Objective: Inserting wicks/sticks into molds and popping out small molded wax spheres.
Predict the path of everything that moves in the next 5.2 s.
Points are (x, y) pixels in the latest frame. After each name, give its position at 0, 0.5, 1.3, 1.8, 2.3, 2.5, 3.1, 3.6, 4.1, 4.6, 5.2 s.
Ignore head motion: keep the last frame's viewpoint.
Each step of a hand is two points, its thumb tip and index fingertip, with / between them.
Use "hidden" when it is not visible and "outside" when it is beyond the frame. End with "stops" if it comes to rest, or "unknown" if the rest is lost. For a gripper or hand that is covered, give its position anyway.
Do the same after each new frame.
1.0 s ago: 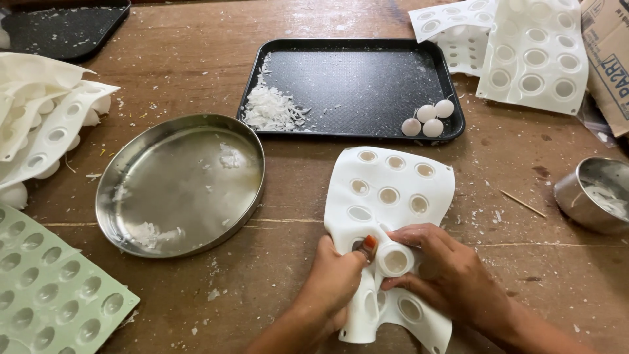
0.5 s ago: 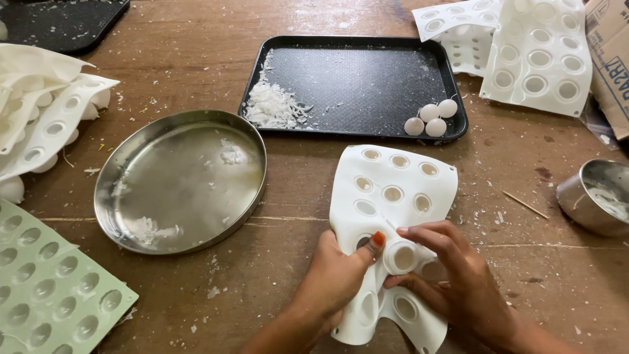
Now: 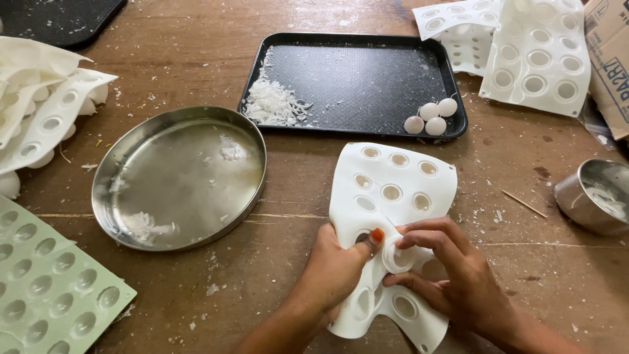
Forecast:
left hand: (377, 230)/(360, 232) (375, 231)/(361, 229) (378, 238)/(363, 235) (381, 241)/(377, 240) (380, 242)/(377, 241) (382, 236)/(368, 238) (381, 235)/(363, 240) (385, 237)/(369, 241) (385, 237)/(371, 238) (389, 237)/(368, 241) (388, 238)/(381, 241)
right hand: (391, 285)/(402, 240) (399, 266)/(401, 236) (408, 256)/(407, 240) (428, 250)/(417, 235) (401, 284)/(394, 249) (396, 287)/(392, 251) (390, 286)/(392, 264) (400, 282)/(399, 264) (438, 246)/(416, 238) (438, 251)/(436, 254) (426, 269)/(413, 244)

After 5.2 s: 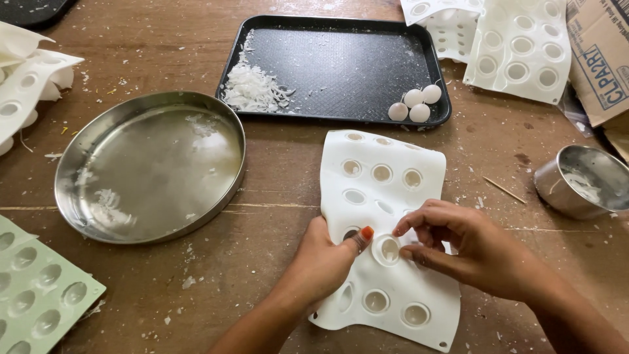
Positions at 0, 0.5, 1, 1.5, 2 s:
left hand: (372, 229)/(365, 232) (354, 227)/(343, 225) (358, 225)/(348, 226) (362, 227)/(350, 228) (366, 227)/(351, 228)
right hand: (410, 259)/(397, 234) (406, 255)/(391, 237) (400, 253)/(390, 234) (398, 201)/(390, 207) (273, 80)/(264, 77)

